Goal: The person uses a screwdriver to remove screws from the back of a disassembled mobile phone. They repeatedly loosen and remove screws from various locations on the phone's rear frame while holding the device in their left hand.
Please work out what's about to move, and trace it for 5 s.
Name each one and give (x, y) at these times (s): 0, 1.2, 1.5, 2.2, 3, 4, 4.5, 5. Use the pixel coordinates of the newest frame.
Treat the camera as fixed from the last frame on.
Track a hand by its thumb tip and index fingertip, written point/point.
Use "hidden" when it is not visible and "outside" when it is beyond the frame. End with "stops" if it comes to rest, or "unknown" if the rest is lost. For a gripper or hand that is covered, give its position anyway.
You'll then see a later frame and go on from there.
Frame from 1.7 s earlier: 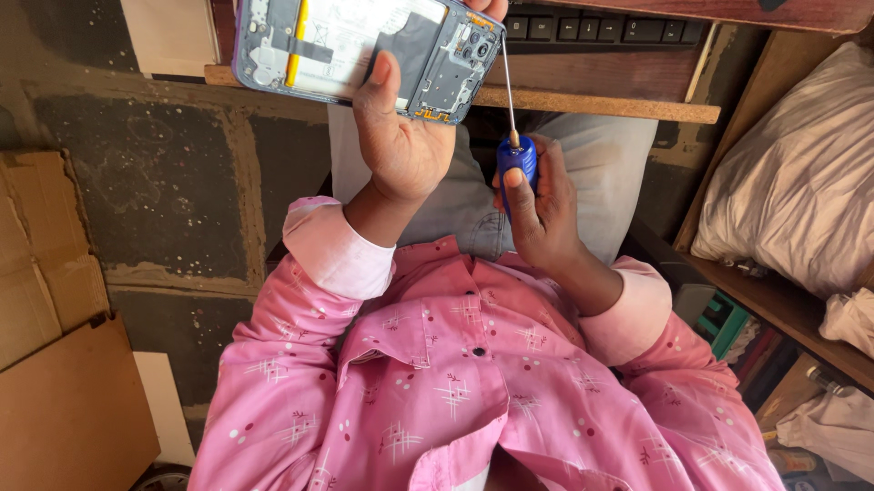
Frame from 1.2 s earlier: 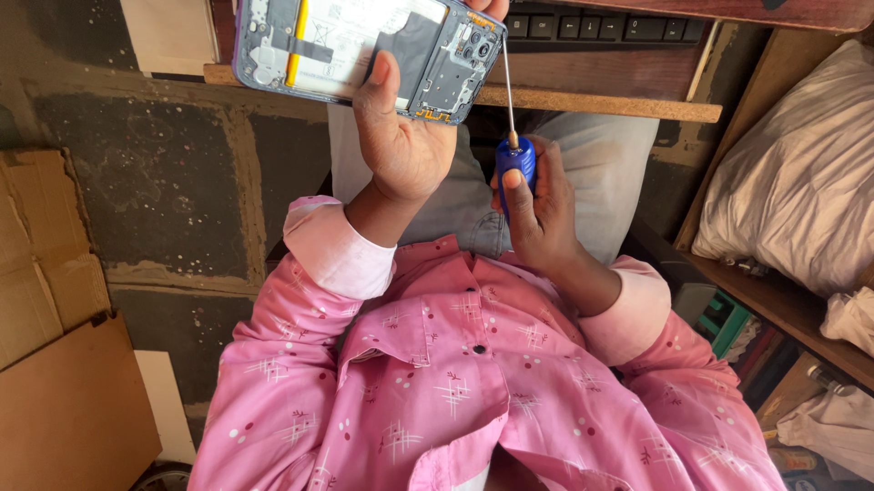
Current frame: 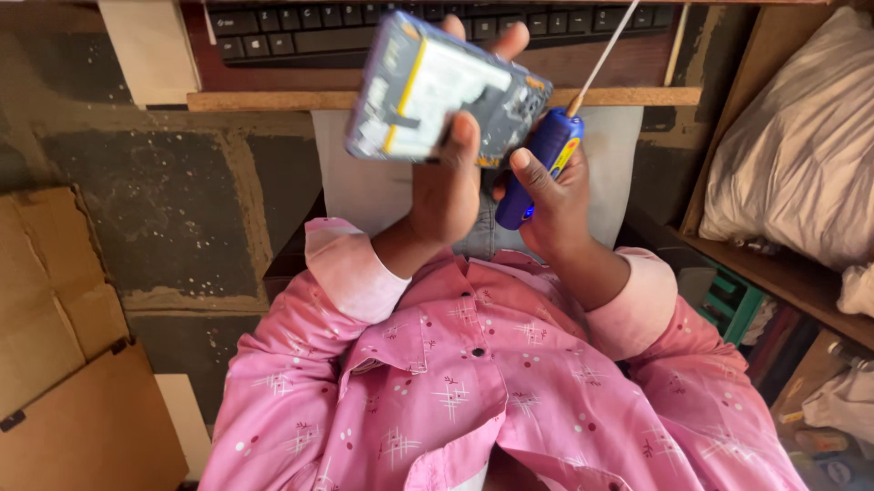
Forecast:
smartphone with back cover removed: (448, 93) (496, 122) (501, 128) (496, 129) stops
blue-handled electric screwdriver: (552, 147) (563, 145) (561, 146) (556, 143) (557, 139) (562, 137) stops
left hand: (460, 127)/(449, 38) (455, 107)/(508, 56) (453, 111)/(502, 49) (445, 104)/(499, 52) (440, 100)/(518, 80) (448, 100)/(529, 97) (451, 100)/(530, 99) (443, 97)/(529, 100)
right hand: (520, 152)/(532, 128) (550, 162)/(576, 119) (542, 158)/(568, 112) (537, 155)/(565, 110) (540, 150)/(566, 107) (541, 148)/(573, 105) (543, 148)/(578, 106) (544, 146)/(577, 99)

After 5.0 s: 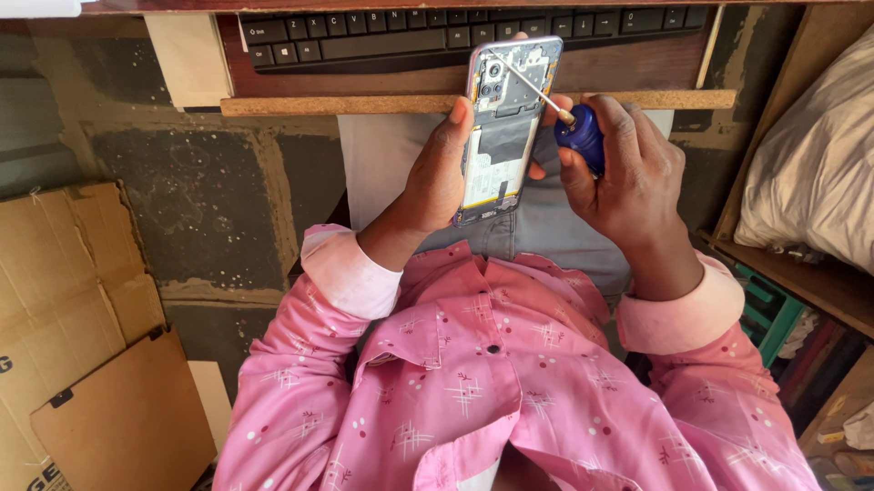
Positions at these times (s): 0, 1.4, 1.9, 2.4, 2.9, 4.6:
smartphone with back cover removed: (504, 130) (503, 128) (509, 134) (512, 138) (501, 123) outside
blue-handled electric screwdriver: (579, 132) (602, 119) (619, 109) (613, 115) (631, 113) (542, 202)
left hand: (453, 97)/(542, 99) (449, 94)/(532, 77) (463, 95)/(541, 87) (473, 98)/(545, 92) (454, 74)/(533, 62) outside
right hand: (557, 144)/(592, 97) (579, 131)/(619, 84) (597, 124)/(634, 79) (590, 130)/(626, 82) (609, 126)/(649, 73) (543, 208)/(527, 171)

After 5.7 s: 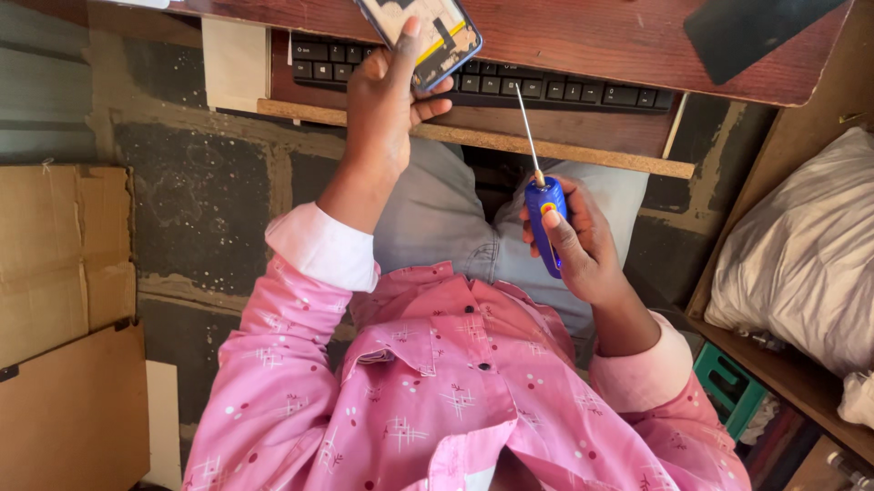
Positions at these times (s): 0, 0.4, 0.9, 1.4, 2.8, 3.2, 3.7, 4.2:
smartphone with back cover removed: (415, 30) (437, 62) (510, 144) (517, 165) stops
blue-handled electric screwdriver: (546, 210) (557, 210) (580, 196) (576, 186) (581, 185) (579, 184) (588, 181) (596, 181)
left hand: (408, 28)/(428, 51) (468, 125)/(442, 70) (501, 158)/(520, 111) (485, 161)/(533, 132) (482, 155)/(536, 134) stops
right hand: (550, 215)/(540, 183) (562, 217)/(550, 180) (566, 206)/(586, 169) (558, 193)/(590, 158) (562, 190)/(598, 156) (562, 188)/(596, 156) (568, 183)/(606, 151) (573, 188)/(612, 151)

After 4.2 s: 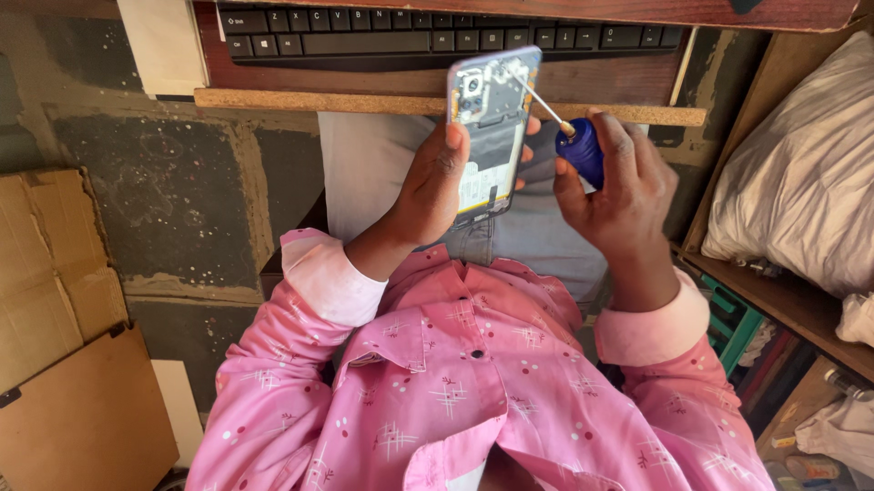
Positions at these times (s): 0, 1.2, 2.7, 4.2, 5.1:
blue-handled electric screwdriver: (580, 146) (619, 127) (623, 124) (623, 123) (622, 130)
left hand: (452, 133)/(509, 105) (462, 122)/(516, 113) (457, 120)/(516, 113) (442, 113)/(508, 97) (454, 123)/(515, 113)
right hand: (556, 155)/(596, 109) (597, 134)/(636, 97) (599, 132)/(641, 93) (601, 130)/(641, 95) (598, 138)/(638, 100)

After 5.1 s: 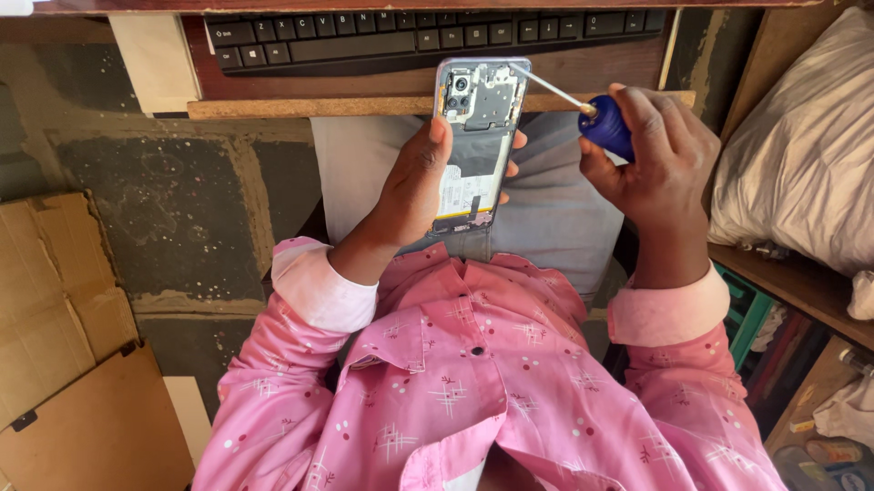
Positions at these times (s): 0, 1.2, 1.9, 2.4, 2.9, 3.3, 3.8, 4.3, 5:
smartphone with back cover removed: (475, 145) (459, 134) (460, 135) (458, 136) (452, 131) (447, 128) (451, 129) (453, 130) (457, 135)
blue-handled electric screwdriver: (605, 123) (574, 137) (573, 130) (566, 135) (548, 147) stops
left hand: (434, 125)/(498, 112) (425, 125)/(481, 96) (429, 132)/(479, 91) (430, 134)/(480, 94) (428, 139)/(471, 93) (419, 139)/(464, 86) (428, 143)/(466, 89) (428, 142)/(470, 90) (431, 146)/(474, 97)
right hand: (582, 132)/(618, 92) (550, 149)/(589, 103) (549, 139)/(585, 96) (543, 144)/(580, 100) (526, 160)/(562, 116) (520, 159)/(552, 118) (523, 156)/(554, 114) stops

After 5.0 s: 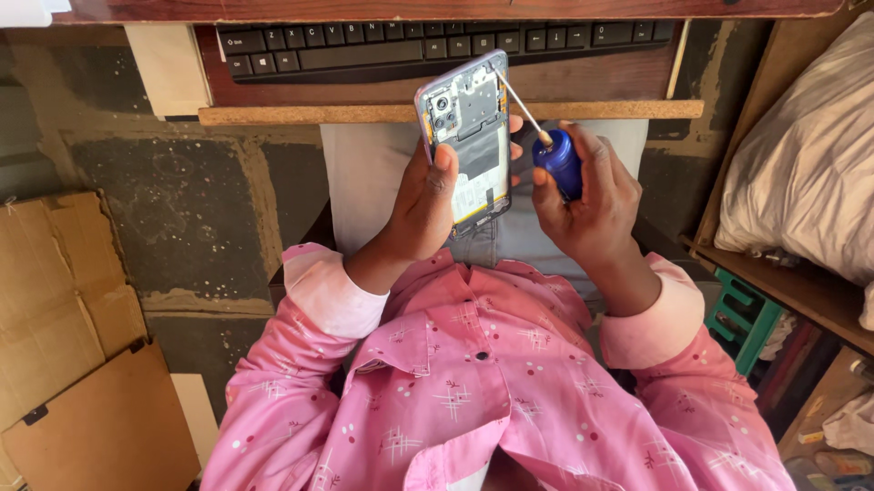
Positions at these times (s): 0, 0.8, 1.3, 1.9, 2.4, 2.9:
smartphone with back cover removed: (467, 140) (463, 142) (463, 144) (397, 55) outside outside
blue-handled electric screwdriver: (556, 157) (559, 152) (575, 143) (575, 148) (566, 146) (556, 184)
left hand: (441, 153)/(484, 103) (438, 150)/(485, 104) (435, 148)/(483, 102) (359, 47)/outside outside (454, 145)/(454, 136)
right hand: (533, 164)/(569, 123) (536, 158)/(570, 117) (557, 150)/(587, 112) (565, 160)/(577, 124) (560, 158)/(564, 121) (543, 206)/(555, 158)

